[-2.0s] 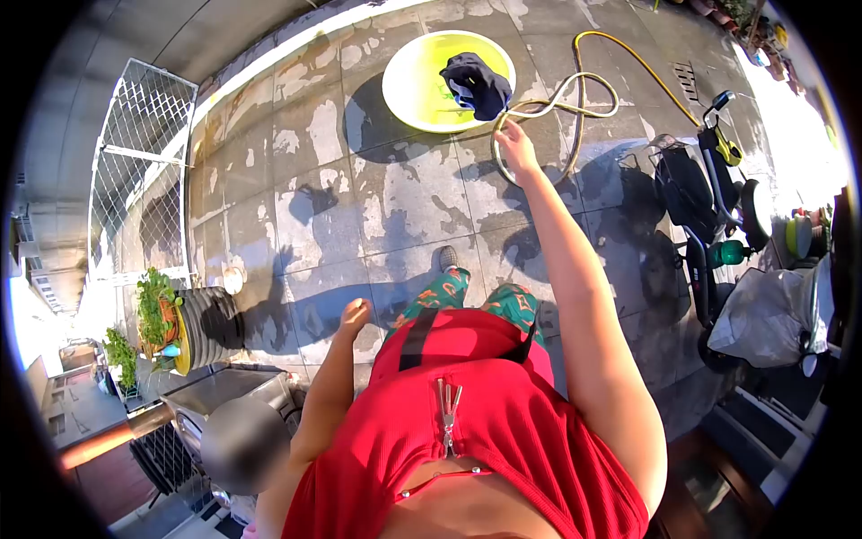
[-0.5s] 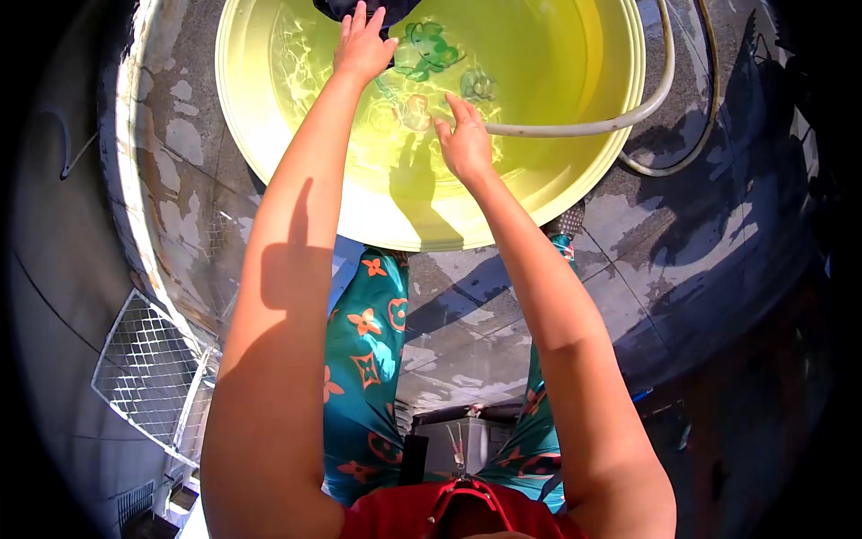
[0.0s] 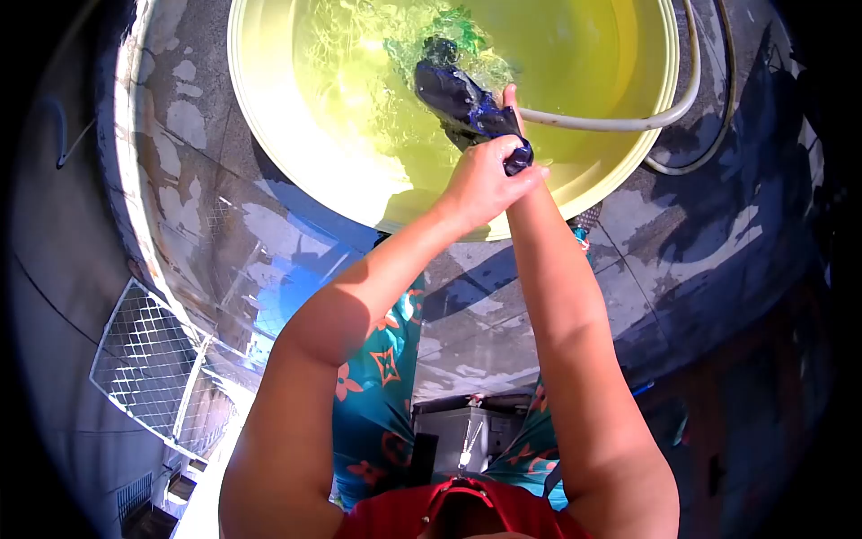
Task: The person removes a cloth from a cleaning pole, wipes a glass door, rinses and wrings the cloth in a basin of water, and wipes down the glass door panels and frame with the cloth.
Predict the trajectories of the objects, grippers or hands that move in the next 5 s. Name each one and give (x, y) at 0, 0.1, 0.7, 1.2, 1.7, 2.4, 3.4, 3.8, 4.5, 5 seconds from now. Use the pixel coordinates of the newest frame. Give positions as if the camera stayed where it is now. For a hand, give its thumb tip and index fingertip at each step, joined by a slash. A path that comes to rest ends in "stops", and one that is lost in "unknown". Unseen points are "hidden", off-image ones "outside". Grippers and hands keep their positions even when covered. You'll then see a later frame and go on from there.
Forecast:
dark navy cloth: (469, 105) (478, 124) (470, 87) (460, 87) (507, 87) (463, 53) (434, 49) (467, 49) (430, 61) (459, 84)
left hand: (539, 173)/(520, 172) (540, 172)/(520, 153) (495, 109)/(480, 98) (422, 36)/(391, 10) (566, 147)/(554, 141) (450, 87)/(447, 102) (389, 66)/(326, 74) (397, 61)/(389, 61) (414, 104)/(403, 66) (394, 64)/(420, 91)
right hand: (509, 86)/(465, 89) (495, 82)/(458, 86) (506, 92)/(470, 94) (499, 72)/(482, 73) (506, 46)/(478, 64) (454, 64)/(478, 62) (486, 47)/(508, 10) (499, 64)/(492, 46) (431, 54)/(451, 17) (483, 96)/(486, 82)

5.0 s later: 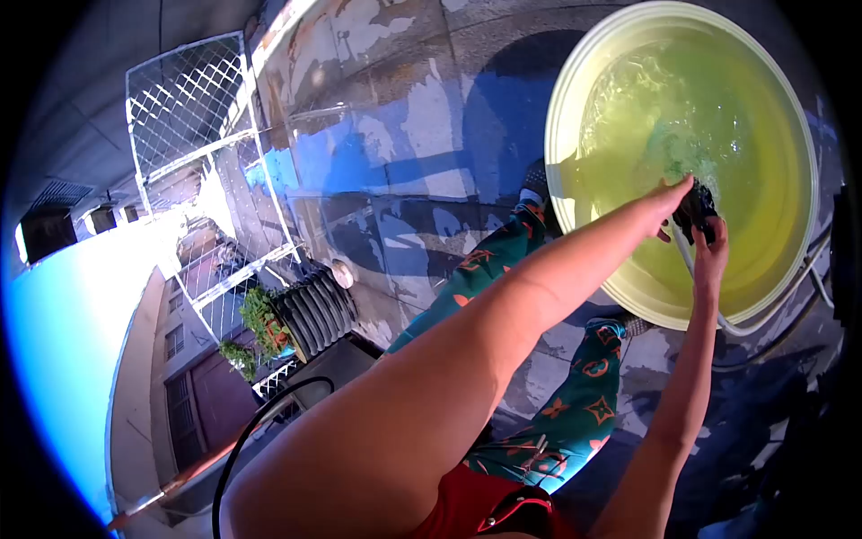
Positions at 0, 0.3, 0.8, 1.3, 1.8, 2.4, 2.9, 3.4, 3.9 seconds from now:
dark navy cloth: (694, 210) (730, 326) hidden hidden hidden hidden outside outside outside
left hand: (692, 173)/(668, 183) (749, 261)/(742, 268) unknown
right hand: (695, 227)/(702, 223) (716, 386)/(736, 364) unknown

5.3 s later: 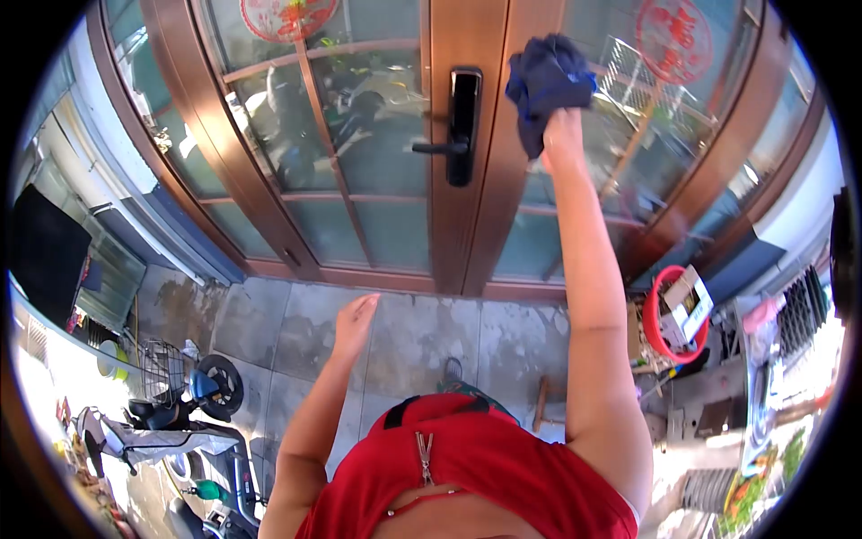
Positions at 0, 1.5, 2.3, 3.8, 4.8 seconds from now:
dark navy cloth: (548, 84) (426, 67) (408, 121) outside outside
left hand: (373, 301)/(377, 297) (330, 211)/(336, 214) (314, 222)/(321, 223) (459, 36)/(444, 7) (465, 37)/(448, 8)
right hand: (545, 72)/(543, 51) (431, 80)/(418, 73) (410, 130)/(397, 121) outside outside

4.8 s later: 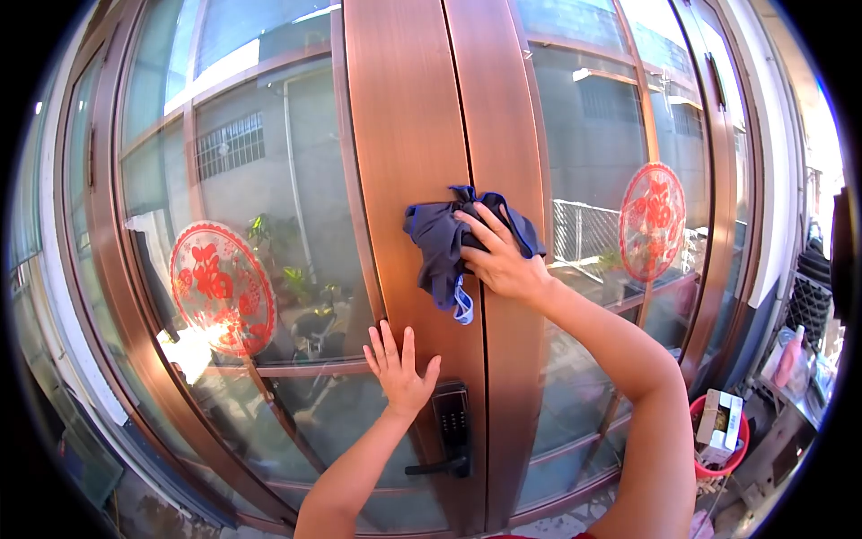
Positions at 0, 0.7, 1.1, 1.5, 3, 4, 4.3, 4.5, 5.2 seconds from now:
dark navy cloth: (461, 243) (330, 78) (533, 59) (543, 324) (551, 364) (661, 349) (593, 344) (570, 375) (674, 378)
left hand: (437, 357)/(409, 327) (430, 368)/(413, 339) (428, 369)/(415, 340) (432, 367)/(417, 338) (434, 368)/(419, 341) (435, 370)/(415, 341) (434, 371)/(410, 342) (446, 368)/(419, 342) (565, 349)/(563, 321)
right hand: (472, 266)/(460, 252) (326, 102)/(313, 83) (475, 30)/(484, 10) (533, 347)/(540, 318) (543, 382)/(550, 379) (654, 343)/(663, 346) (577, 368)/(582, 358) (570, 391)/(571, 387) (668, 373)/(664, 376)

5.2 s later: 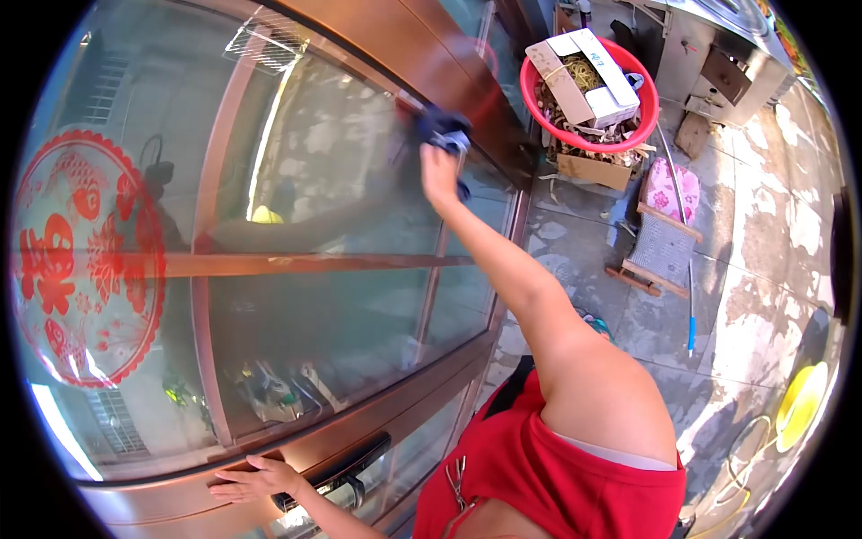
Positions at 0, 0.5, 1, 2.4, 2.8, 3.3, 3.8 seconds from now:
dark navy cloth: (442, 137) (437, 111) (454, 135) (186, 428) hidden (230, 532) (248, 536)
left hand: (247, 458)/(213, 473) (244, 451)/(211, 466) (246, 454)/(212, 468) (244, 456)/(215, 467) (250, 469)/(221, 475) (333, 528)/(304, 531) outside
right hand: (422, 147)/(425, 148) (428, 129)/(432, 111) (432, 156)/(439, 141) (214, 437)/(200, 440) unknown

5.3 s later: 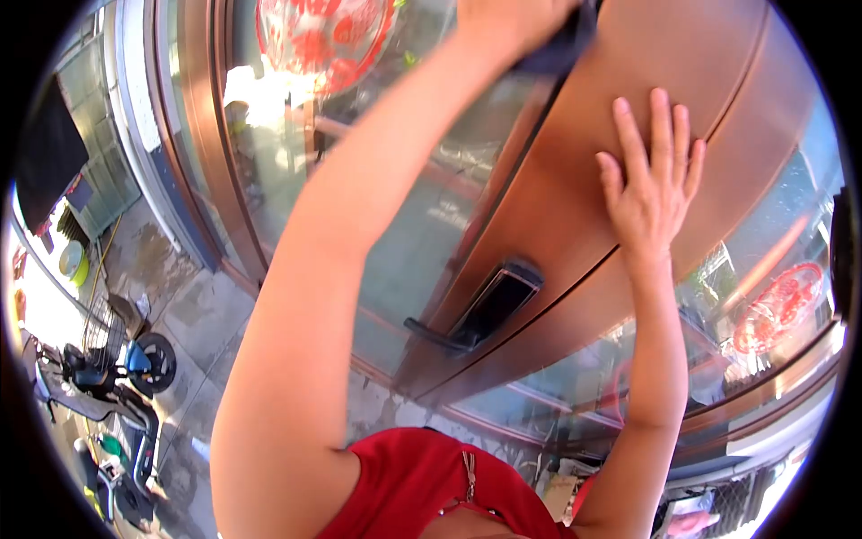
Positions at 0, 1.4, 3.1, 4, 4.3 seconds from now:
dark navy cloth: (559, 40) (265, 159) outside outside (205, 106)
left hand: (565, 10)/outside (283, 154)/(270, 146) outside outside (222, 107)/(207, 102)
right hand: (607, 149)/(619, 102) (609, 141)/(615, 99) (621, 160)/(650, 127) (264, 155)/(265, 134) (264, 154)/(263, 134)

